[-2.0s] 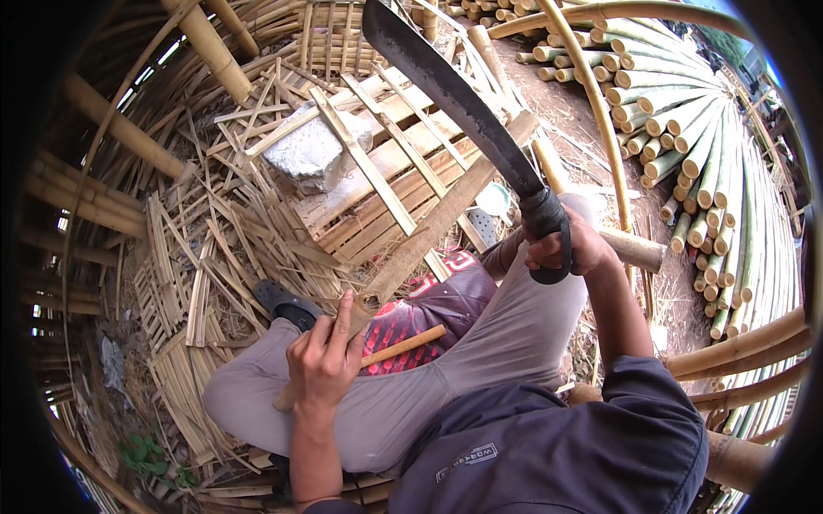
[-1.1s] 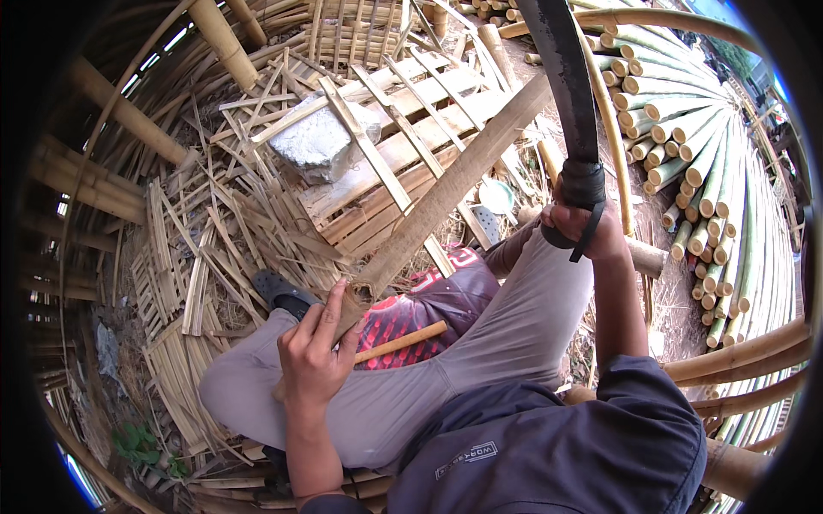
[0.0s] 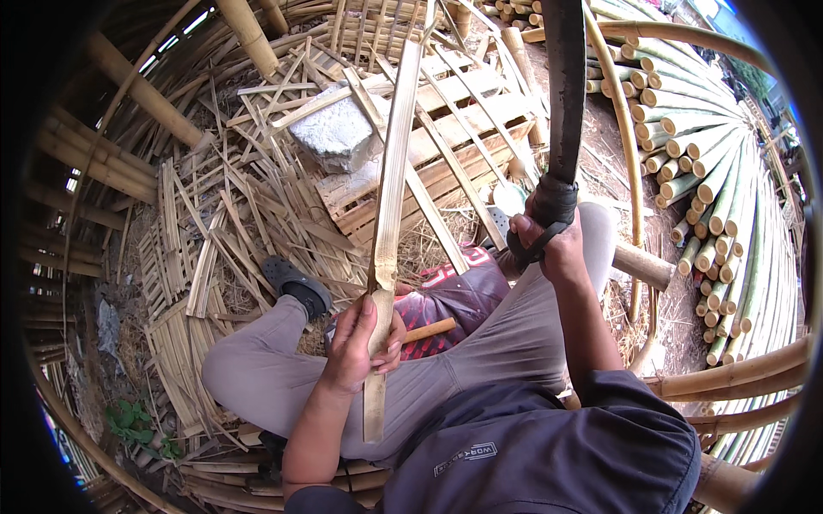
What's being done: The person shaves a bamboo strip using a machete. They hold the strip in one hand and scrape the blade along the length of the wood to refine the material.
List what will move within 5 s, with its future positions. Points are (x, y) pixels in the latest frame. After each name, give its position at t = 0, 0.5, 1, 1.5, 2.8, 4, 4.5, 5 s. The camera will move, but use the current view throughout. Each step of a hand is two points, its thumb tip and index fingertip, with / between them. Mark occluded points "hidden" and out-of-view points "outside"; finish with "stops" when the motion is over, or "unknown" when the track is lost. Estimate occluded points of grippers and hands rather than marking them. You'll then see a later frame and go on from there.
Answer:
machete with black wrapped handle: (566, 103) (620, 61) (656, 43) (647, 56) (673, 76) (457, 78) (370, 122) (363, 118)
long bamboo strip with a node: (388, 212) (418, 188) (513, 200) (514, 199) (531, 201) (342, 180) (283, 185) (267, 168)
left hand: (365, 296)/(404, 289) (363, 293)/(355, 261) (439, 296)/(436, 269) (445, 241)/(442, 211) (413, 257)/(408, 240) (280, 183)/(265, 180) (232, 171)/(226, 158) (366, 214)/(369, 210)
right hand: (514, 218)/(531, 213) (598, 156)/(596, 140) (635, 71)/(598, 60) (595, 87)/(597, 87) (605, 106)/(595, 105) (484, 188)/(468, 143) (433, 216)/(431, 200) (417, 236)/(408, 222)

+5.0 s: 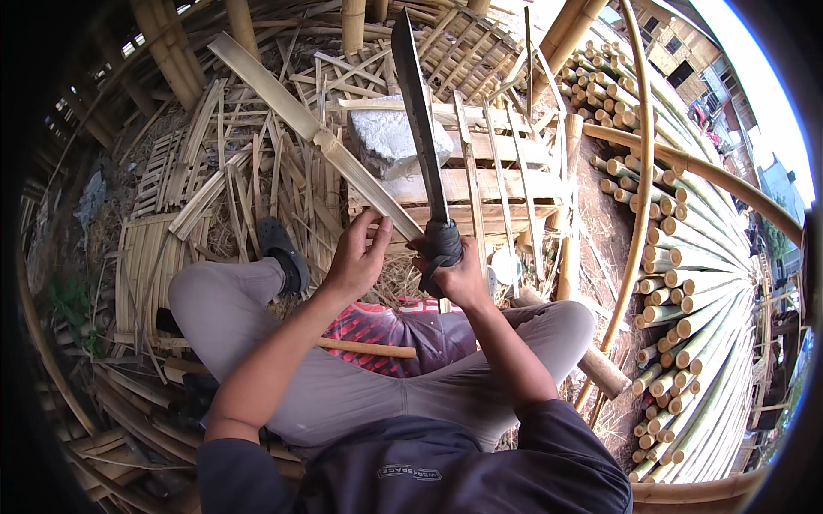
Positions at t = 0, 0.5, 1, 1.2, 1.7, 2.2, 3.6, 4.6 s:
machete with black wrapped handle: (424, 139) (407, 149) (445, 160) (372, 178) (370, 185) (410, 172) (356, 166) (310, 222)
long bamboo strip with a node: (321, 139) (303, 155) (291, 176) (292, 174) (300, 171) (298, 167) (344, 148) (426, 181)
left hand: (387, 224)/(390, 221) (343, 211)/(352, 215) (300, 192)/(318, 191) (303, 194)/(321, 194) (315, 199)/(332, 200) (320, 201)/(336, 208) (329, 221)/(344, 230) (362, 256)/(374, 275)
right hand: (422, 263)/(419, 247) (404, 274)/(402, 237) (421, 264)/(427, 255) (381, 291)/(384, 272) (377, 300)/(379, 278) (380, 293)/(385, 279) (403, 261)/(421, 249) (408, 282)/(412, 251)

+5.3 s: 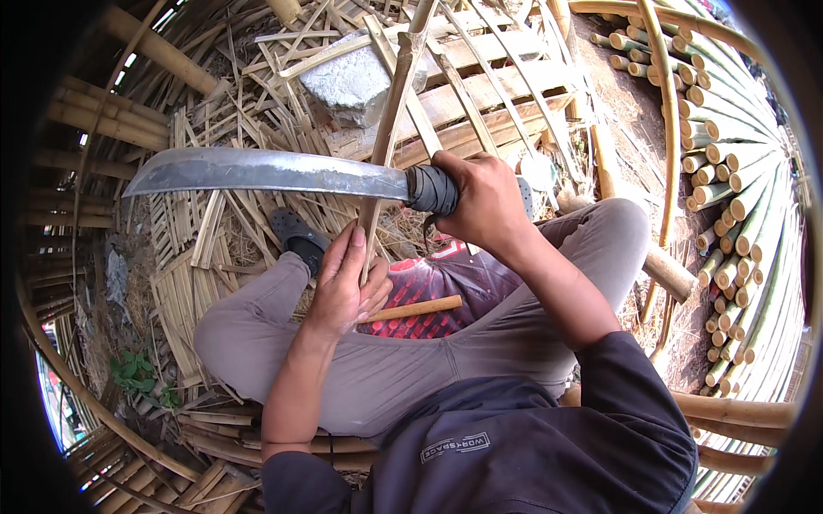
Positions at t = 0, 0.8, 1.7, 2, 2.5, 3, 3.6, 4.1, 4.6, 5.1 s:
machete with black wrapped handle: (309, 173) (331, 139) (329, 172) (370, 86) (385, 71) (393, 71) (412, 50) (294, 199) (312, 178) (321, 177)
long bamboo strip with a node: (396, 103) (402, 113) (410, 117) (420, 137) (418, 130) (436, 139) (375, 117) (381, 122) (409, 114) (412, 111)
left hand: (358, 231)/(379, 248) (366, 240)/(379, 246) (364, 252)/(374, 262) (370, 257)/(370, 280) (361, 255)/(386, 255) (368, 262)/(387, 279) (340, 247)/(359, 271) (341, 248)/(359, 279) (357, 252)/(371, 284) (351, 255)/(368, 287)
right hand: (447, 207)/(440, 172) (457, 188)/(450, 159) (459, 176)/(461, 147) (476, 153)/(484, 128) (494, 140)/(500, 119) (502, 135)/(506, 112) (483, 143)/(491, 120) (431, 226)/(423, 188) (454, 201)/(450, 169) (456, 189)/(460, 153)

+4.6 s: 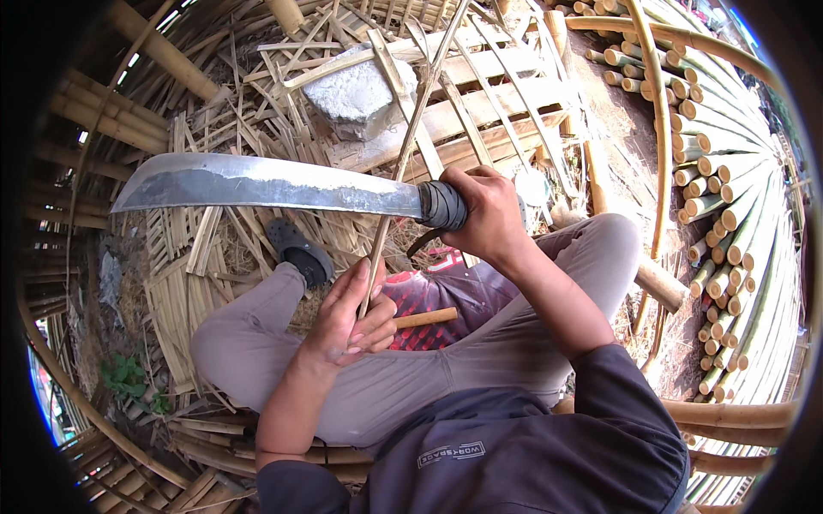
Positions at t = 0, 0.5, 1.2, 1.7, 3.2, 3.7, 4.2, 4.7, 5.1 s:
machete with black wrapped handle: (315, 188) (324, 187) (468, 39) (368, 104) (583, 43) (582, 45) (520, 53) (408, 83) (413, 83)
long bamboo strip with a node: (413, 128) (416, 125) (426, 141) (412, 153) (472, 165) (445, 148) (261, 119) (280, 124) (317, 127)
left hand: (359, 260)/(372, 292) (354, 264)/(369, 296) (362, 275)/(372, 304) (368, 268)/(383, 294) (408, 289)/(422, 300) (388, 274)/(380, 288) (291, 243)/(307, 263) (296, 244)/(315, 265) (310, 247)/(332, 268)
right hand: (452, 213)/(449, 183) (455, 202)/(459, 168) (517, 126)/(528, 111) (487, 168)/(492, 140) (510, 123)/(521, 107) (518, 128)/(523, 100) (481, 163)/(480, 122) (437, 209)/(437, 177) (451, 172)/(463, 148)

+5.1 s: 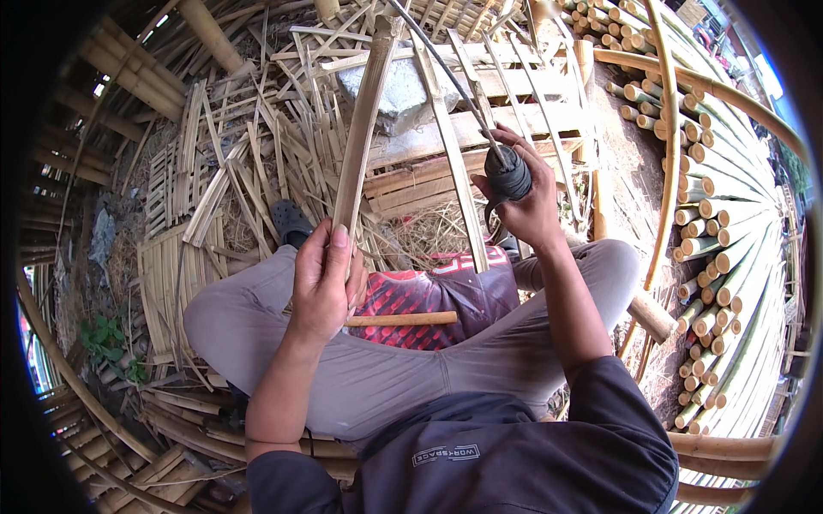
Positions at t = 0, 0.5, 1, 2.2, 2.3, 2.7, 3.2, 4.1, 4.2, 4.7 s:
machete with black wrapped handle: (458, 87) (416, 101) (400, 119) (357, 144) (354, 152) (429, 107) (362, 135) (396, 122) (370, 149) (365, 160)
long bamboo strip with a node: (365, 109) (418, 131) (419, 111) (404, 121) (405, 121) (404, 128) (424, 130) (441, 147) (444, 141) (457, 123)
left hand: (338, 227)/(355, 251) (359, 242)/(374, 264) (357, 240)/(374, 262) (350, 228)/(365, 257) (353, 227)/(368, 255) (353, 231)/(369, 259) (371, 233)/(387, 258) (382, 250)/(396, 271) (383, 248)/(396, 268) (358, 252)/(371, 283)
right hand: (480, 178)/(494, 157) (471, 235)/(479, 206) (471, 265)/(459, 231) (453, 282)/(440, 251) (454, 288)/(439, 256) (465, 263)/(462, 232) (459, 223)/(466, 208) (484, 200)/(485, 176) (474, 216)/(473, 190) (490, 213)/(496, 178)

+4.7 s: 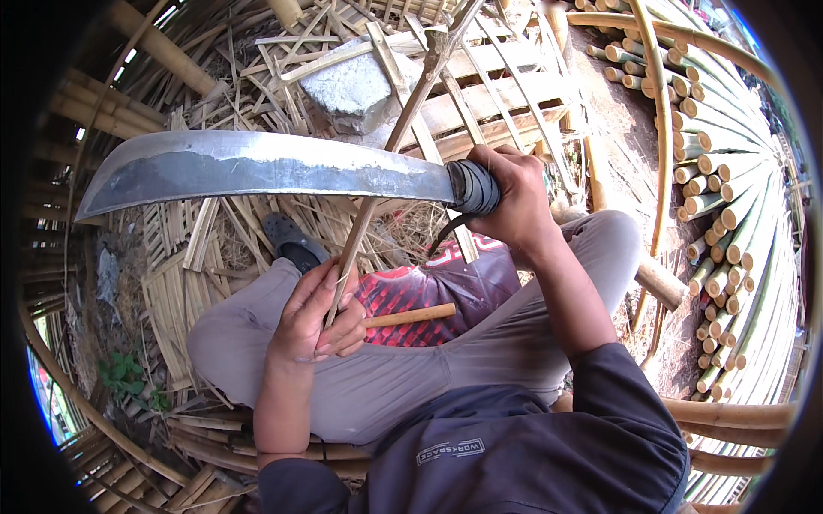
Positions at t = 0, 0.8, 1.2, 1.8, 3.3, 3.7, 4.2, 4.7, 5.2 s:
machete with black wrapped handle: (328, 167) (415, 65) (464, 43) (392, 77) (549, 40) (549, 40) (546, 40) (587, 36) (616, 34)
long bamboo strip with a node: (409, 113) (425, 136) (419, 129) (432, 141) (449, 170) (456, 173) (453, 173) (464, 174) (443, 151)
left hand: (327, 265)/(344, 295) (345, 267)/(356, 293) (337, 271)/(352, 296) (360, 273)/(378, 294) (392, 282)/(398, 303) (397, 283)/(399, 303) (394, 278)/(401, 296) (395, 274)/(411, 287) (359, 262)/(374, 285)
right hand: (467, 201)/(467, 162) (503, 150)/(516, 128) (509, 134)/(524, 118) (489, 159)/(494, 132) (495, 119)/(505, 119) (500, 118)/(510, 118) (496, 124)/(511, 118) (512, 121)/(529, 106) (538, 112)/(556, 101)

